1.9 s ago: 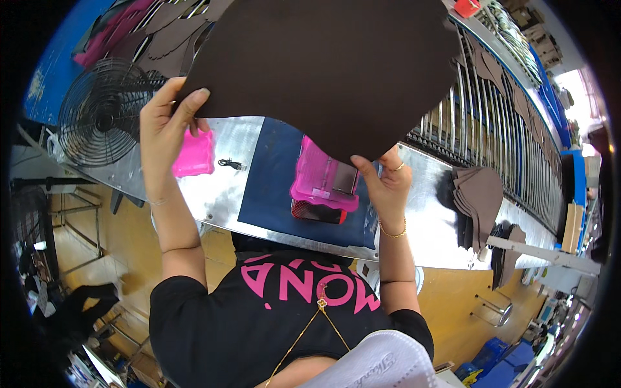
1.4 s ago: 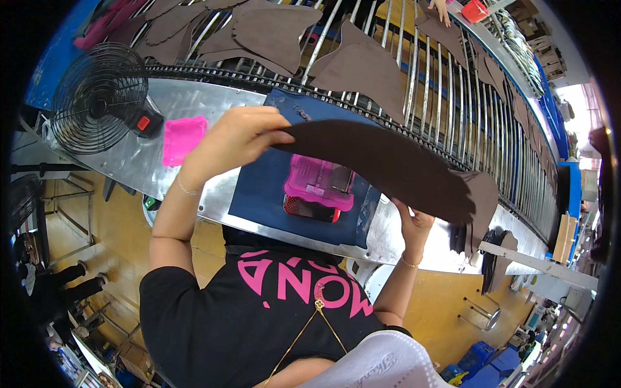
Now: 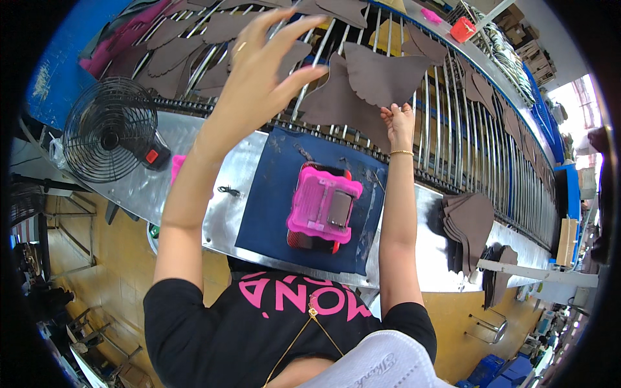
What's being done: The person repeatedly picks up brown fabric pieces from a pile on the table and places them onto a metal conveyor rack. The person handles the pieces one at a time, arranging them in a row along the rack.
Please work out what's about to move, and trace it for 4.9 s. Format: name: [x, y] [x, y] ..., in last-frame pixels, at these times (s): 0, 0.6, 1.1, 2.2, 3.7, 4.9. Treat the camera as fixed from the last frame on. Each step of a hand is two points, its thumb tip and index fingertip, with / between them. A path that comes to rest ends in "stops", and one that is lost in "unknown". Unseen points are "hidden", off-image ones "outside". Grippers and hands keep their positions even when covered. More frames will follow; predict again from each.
brown scalloped fabric piece: [383, 76] [349, 79] stops
brown scalloped fabric piece: [474, 221] [474, 221] [471, 222] [340, 128] [435, 141] [305, 40]
left hand: [317, 66]/[317, 24] [229, 120]/[216, 92] [258, 125]/[244, 90] [205, 113]/[210, 105] [388, 108]/[389, 102] [252, 40]/[265, 39]
right hand: [393, 103]/[396, 99] [459, 172]/[461, 175] [474, 248]/[476, 262] [356, 193]/[365, 183] [535, 222]/[544, 208] [471, 252]/[478, 256]

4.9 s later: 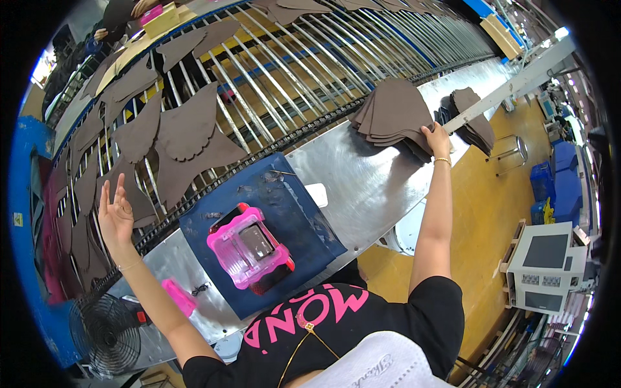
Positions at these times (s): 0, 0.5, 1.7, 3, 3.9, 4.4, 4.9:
brown scalloped fabric piece: [402, 110] [407, 102] [250, 190] [190, 129] [171, 161] stops
brown scalloped fabric piece: hidden hidden [389, 127] [389, 127] [399, 112] [376, 123] [198, 174]
left hand: [104, 188]/[110, 176] [122, 220]/[123, 198] [173, 274]/[171, 270] [176, 150]/[167, 148] [165, 200]/[153, 192] [176, 200]/[168, 184] [152, 251]/[147, 238]
right hand: [425, 126]/[435, 122] [431, 115]/[439, 109] [311, 201]/[305, 189] [431, 117]/[430, 114] [419, 123]/[433, 122] [432, 104]/[430, 94] [282, 197]/[280, 174]

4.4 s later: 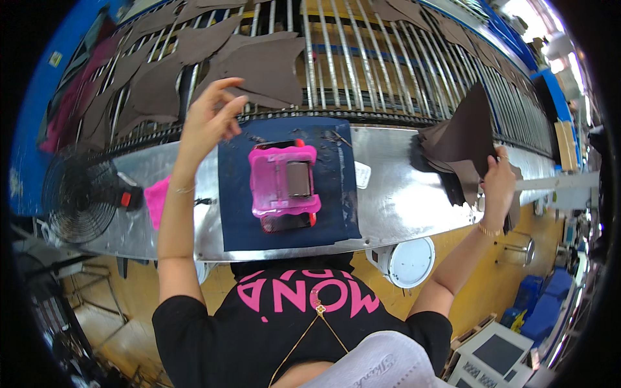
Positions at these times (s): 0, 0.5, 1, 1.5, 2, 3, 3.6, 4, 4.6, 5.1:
brown scalloped fabric piece: [468, 134] [286, 87] [284, 127] [352, 184] [367, 64] [365, 69] stops
brown scalloped fabric piece: hidden [440, 149] [440, 149] [440, 149] [440, 149] [458, 146] [464, 151] [467, 74] [248, 74] [278, 53]
left hand: [243, 101]/[241, 85] [195, 126]/[196, 114] [187, 169]/[187, 164] [307, 176]/[307, 167] [228, 127]/[227, 104] [197, 140]/[200, 132] [191, 155]/[192, 143] [218, 129]/[215, 106] [151, 133]/[153, 129] [162, 132]/[167, 126]
right hand: [493, 158]/[495, 150] [350, 151]/[360, 131] [342, 175]/[346, 173] [443, 207]/[443, 198] [426, 103]/[426, 96] [465, 172]/[474, 178] [471, 177]/[480, 175] [476, 134]/[479, 126] [319, 155]/[340, 146] [338, 147]/[364, 145]

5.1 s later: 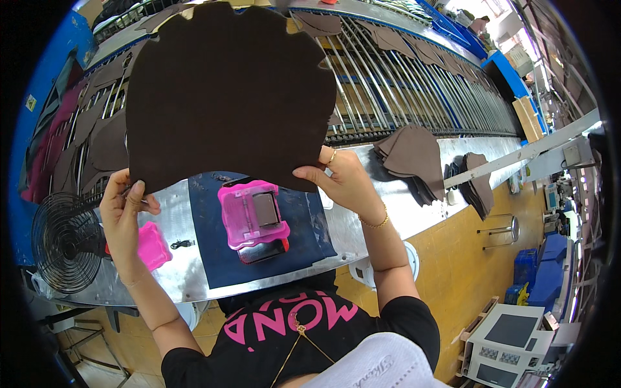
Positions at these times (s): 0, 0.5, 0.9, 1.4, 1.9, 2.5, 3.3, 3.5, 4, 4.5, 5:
brown scalloped fabric piece: [228, 100] [201, 131] [196, 217] [351, 227] [454, 153] [283, 75] [289, 89] stops
brown scalloped fabric piece: [416, 154] [416, 154] [416, 154] [416, 154] [416, 154] [416, 154] [416, 154] [416, 154] [418, 156] [379, 89] [197, 115]
left hand: [137, 181]/[141, 175] [112, 197]/[111, 186] [134, 226]/[135, 224] [238, 216]/[238, 207] [302, 143]/[302, 134] [132, 200]/[119, 178] [131, 213]/[123, 199] [152, 197]/[149, 185] [164, 197]/[162, 187] [185, 175]/[183, 157] [126, 188]/[128, 186]
right hand: [293, 175]/[317, 169] [267, 194]/[285, 191] [282, 200]/[267, 199] [378, 215]/[362, 208] [428, 188]/[431, 177] [335, 103]/[335, 97] [351, 119]/[355, 118] [429, 169]/[436, 170] [433, 179]/[443, 178] [417, 141]/[416, 132] [279, 183]/[272, 157]

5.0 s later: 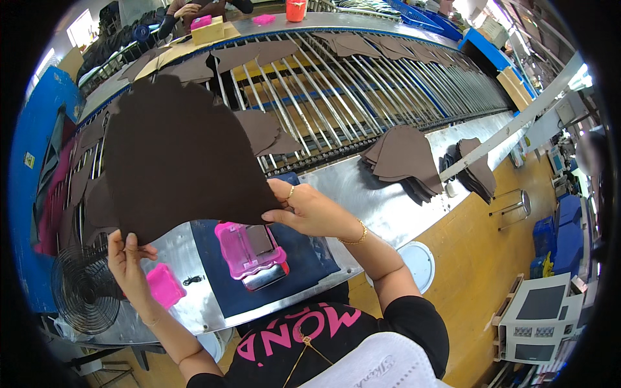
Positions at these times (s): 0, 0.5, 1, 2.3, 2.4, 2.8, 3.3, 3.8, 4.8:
brown scalloped fabric piece: [184, 160] [177, 210] [168, 222] [382, 185] [391, 163] [315, 127] [273, 102] [233, 120] [222, 132]
left hand: [132, 234]/[135, 231] [132, 257]/[133, 253] [130, 259]/[130, 254] [286, 206]/[281, 204] [290, 169]/[286, 166] [284, 88]/[285, 82] [166, 201]/[145, 175] [150, 256]/[133, 243] [164, 238]/[153, 223]
right hand: [266, 212]/[256, 189] [258, 232]/[256, 220] [255, 232]/[252, 221] [402, 217]/[403, 209] [405, 204]/[407, 197] [345, 147]/[347, 141] [296, 127]/[293, 124] [252, 127]/[252, 128] [427, 166]/[441, 162]

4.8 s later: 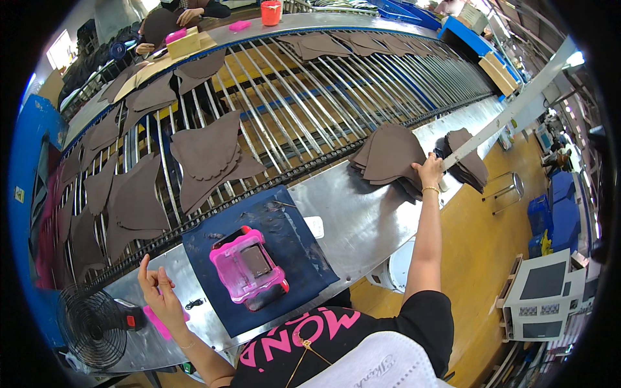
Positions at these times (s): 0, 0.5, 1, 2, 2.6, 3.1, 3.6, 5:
brown scalloped fabric piece: [397, 153] [354, 99] [191, 192] [343, 212] [275, 127] [211, 149] [204, 158] [204, 158]
brown scalloped fabric piece: hidden hidden [375, 166] [375, 166] [375, 166] [393, 151] [392, 151] [302, 234]
left hand: [160, 269]/[147, 255] [186, 242]/[172, 222] [127, 260]/[137, 257] [252, 260]/[247, 253] [233, 116]/[231, 116] [191, 168]/[185, 163] [190, 177]/[180, 171] [228, 267]/[226, 262]
right hand: [417, 163]/[431, 157] [408, 132]/[404, 125] [264, 221]/[257, 199] [371, 222]/[370, 214] [405, 143]/[404, 137] [416, 160]/[426, 157] [429, 149]/[431, 144] [350, 227]/[348, 220]

